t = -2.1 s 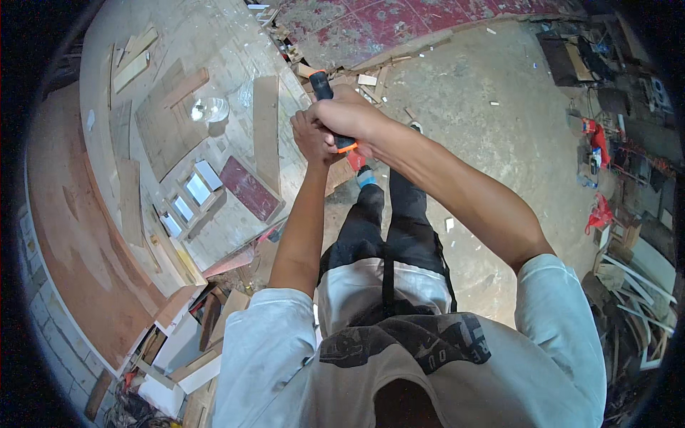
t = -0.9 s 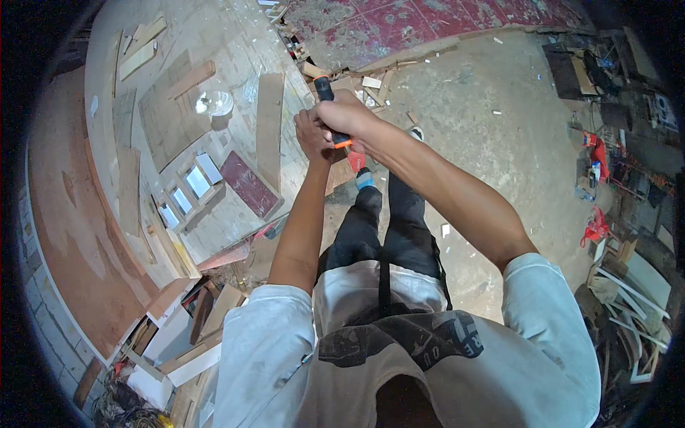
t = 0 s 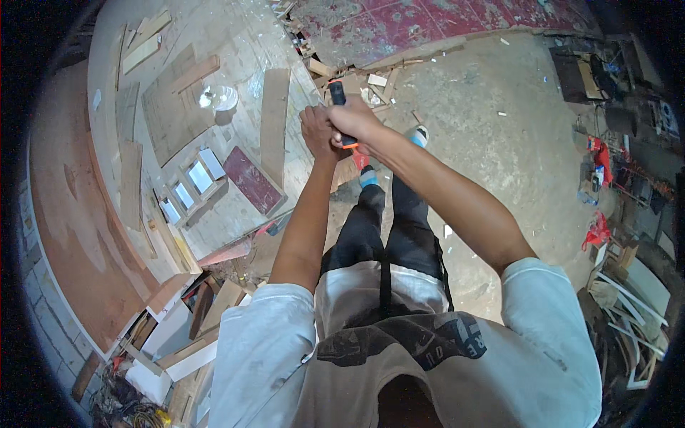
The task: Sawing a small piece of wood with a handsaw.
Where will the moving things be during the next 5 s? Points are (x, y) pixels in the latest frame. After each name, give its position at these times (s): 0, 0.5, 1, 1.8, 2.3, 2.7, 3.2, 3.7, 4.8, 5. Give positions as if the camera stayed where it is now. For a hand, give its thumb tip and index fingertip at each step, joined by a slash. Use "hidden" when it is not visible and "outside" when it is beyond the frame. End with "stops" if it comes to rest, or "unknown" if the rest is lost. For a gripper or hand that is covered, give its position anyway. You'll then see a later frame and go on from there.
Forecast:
handsaw with black and orange handle: (345, 122) (346, 120) (343, 120) (335, 125) (340, 126) (349, 124) (342, 126) (342, 126) (359, 150) (357, 150)
right hand: (321, 113)/(327, 116) (320, 114)/(323, 116) (323, 111)/(326, 114) (317, 116)/(323, 120) (321, 115)/(326, 119) (331, 111)/(335, 113) (324, 113)/(327, 116) (325, 115)/(328, 117) (350, 150)/(356, 150) (349, 151)/(352, 153)

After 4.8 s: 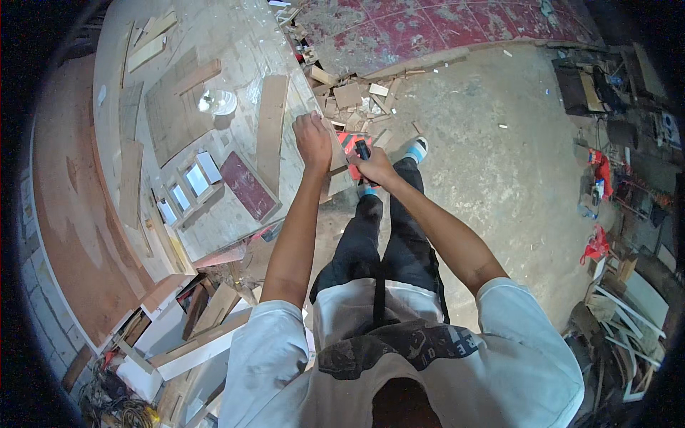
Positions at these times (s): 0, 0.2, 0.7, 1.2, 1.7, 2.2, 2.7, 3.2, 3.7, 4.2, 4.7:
handsaw with black and orange handle: (359, 158) (357, 159) (357, 156) (365, 146) (346, 128) (338, 129) (339, 129) (330, 133) (341, 129) (337, 134) (337, 133)
left hand: (317, 115)/(316, 120) (322, 121)/(318, 122) (324, 126)/(320, 122) (323, 124)/(320, 120) (324, 124)/(320, 121) (334, 134)/(324, 125) (342, 143)/(325, 128) (322, 133)/(320, 127) (327, 134)/(322, 122) stops
right hand: (349, 158)/(355, 158) (348, 159)/(351, 162) (347, 155)/(350, 158) (363, 152)/(370, 139) (332, 125)/(334, 118) (317, 127)/(321, 124) (316, 123)/(321, 125) (314, 124)/(319, 125) (315, 115)/(317, 115) (321, 126)/(321, 126) (317, 127)/(317, 130)

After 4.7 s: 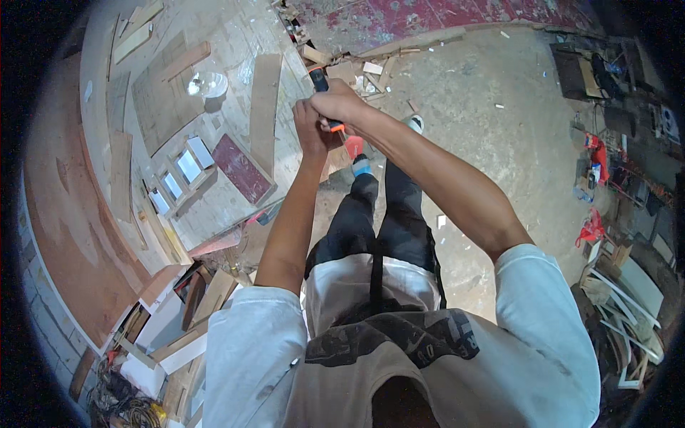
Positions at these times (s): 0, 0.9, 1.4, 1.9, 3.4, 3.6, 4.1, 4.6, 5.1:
right hand: (311, 106)/(311, 109) (321, 108)/(323, 106) (306, 102)/(308, 105) (312, 101)/(311, 102) (323, 110)/(323, 109) (319, 111)/(319, 109) (324, 110)/(325, 107) (319, 114)/(319, 107) (314, 116)/(317, 116)

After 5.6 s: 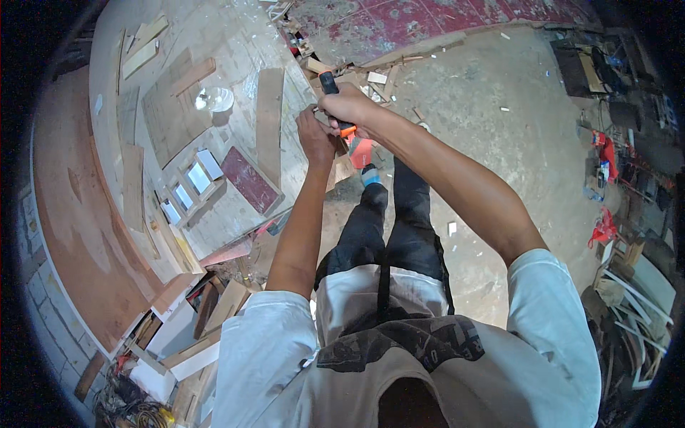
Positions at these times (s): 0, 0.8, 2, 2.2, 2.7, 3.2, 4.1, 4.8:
handsaw with black and orange handle: (339, 116) (311, 124) (340, 119) (320, 125) (334, 122) (373, 133) (356, 148) (365, 137)
left hand: (334, 123)/(317, 106) (327, 131)/(321, 122) (330, 118)/(320, 107) (318, 122)/(311, 113) (323, 120)/(314, 106) (318, 117)/(314, 105) (311, 105)/(311, 102) (316, 105)/(315, 101)
right hand: (319, 102)/(323, 104) (312, 117)/(311, 118) (320, 112)/(320, 113) (307, 120)/(307, 120) (324, 122)/(322, 121) (372, 148)/(374, 143) (342, 146)/(348, 146) (357, 143)/(361, 132)

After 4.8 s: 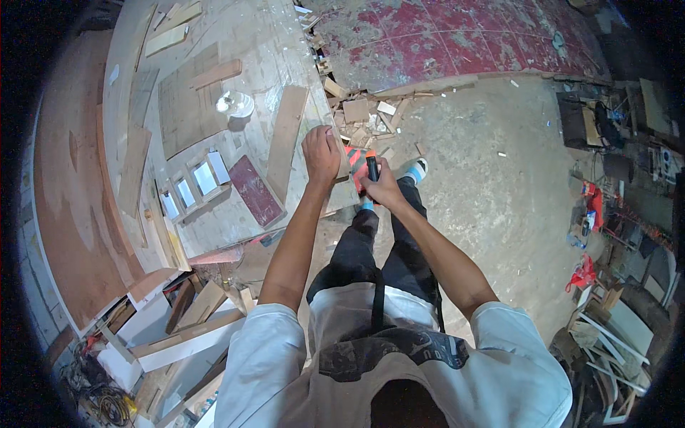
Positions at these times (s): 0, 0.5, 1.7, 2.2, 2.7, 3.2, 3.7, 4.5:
handsaw with black and orange handle: (368, 170) (359, 151) (328, 143) (323, 142) (335, 145) (327, 144) (362, 156) (380, 178)
stacked pair of small plywood pieces: (339, 157) (339, 157) (339, 157) (339, 157) (339, 157) (339, 157) (339, 157) (325, 180)
left hand: (329, 133)/(328, 129) (329, 133)/(326, 131) (339, 144)/(331, 134) (335, 148)/(325, 131) (338, 144)/(330, 132) (331, 146)/(325, 135) (326, 132)/(325, 130) (327, 146)/(315, 133)
right hand: (360, 175)/(365, 165) (354, 164)/(362, 156) (326, 135)/(328, 141) (322, 136)/(322, 142) (329, 135)/(330, 141) (320, 137)/(321, 130) (359, 162)/(361, 161) (374, 199)/(377, 192)

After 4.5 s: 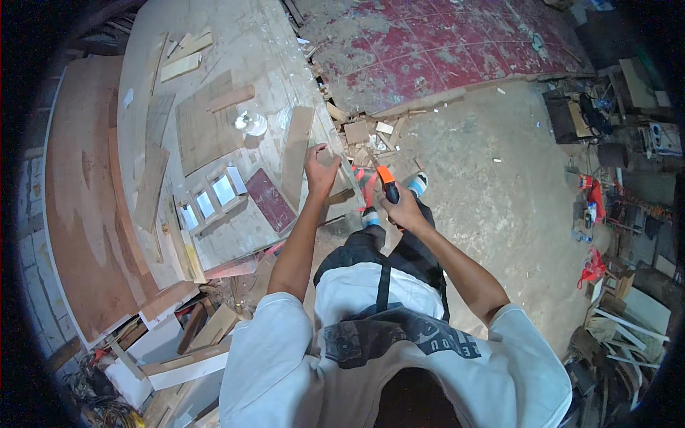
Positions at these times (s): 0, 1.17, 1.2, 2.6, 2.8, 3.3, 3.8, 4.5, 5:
handsaw with black and orange handle: (383, 181) (409, 158) (412, 156) (464, 149) (460, 149) (454, 159) (454, 156) (440, 144) (418, 142)
stacked pair of small plywood pieces: (335, 179) hidden hidden hidden hidden hidden hidden hidden (639, 242)
left hand: (334, 157)/(323, 147) (304, 161)/(355, 138) (306, 160)/(357, 138) (439, 158)/(424, 119) (417, 140)/(397, 111) (375, 129)/(360, 122) (394, 123)/(368, 114) (399, 107)/(370, 105) (358, 108)/(339, 110)
right hand: (379, 199)/(381, 194) (397, 214)/(404, 202) (399, 211)/(407, 200) (450, 216)/(447, 177) (449, 223)/(445, 177) (449, 175)/(439, 174) (450, 186)/(436, 177) (442, 167)/(424, 158) (415, 165)/(413, 160)

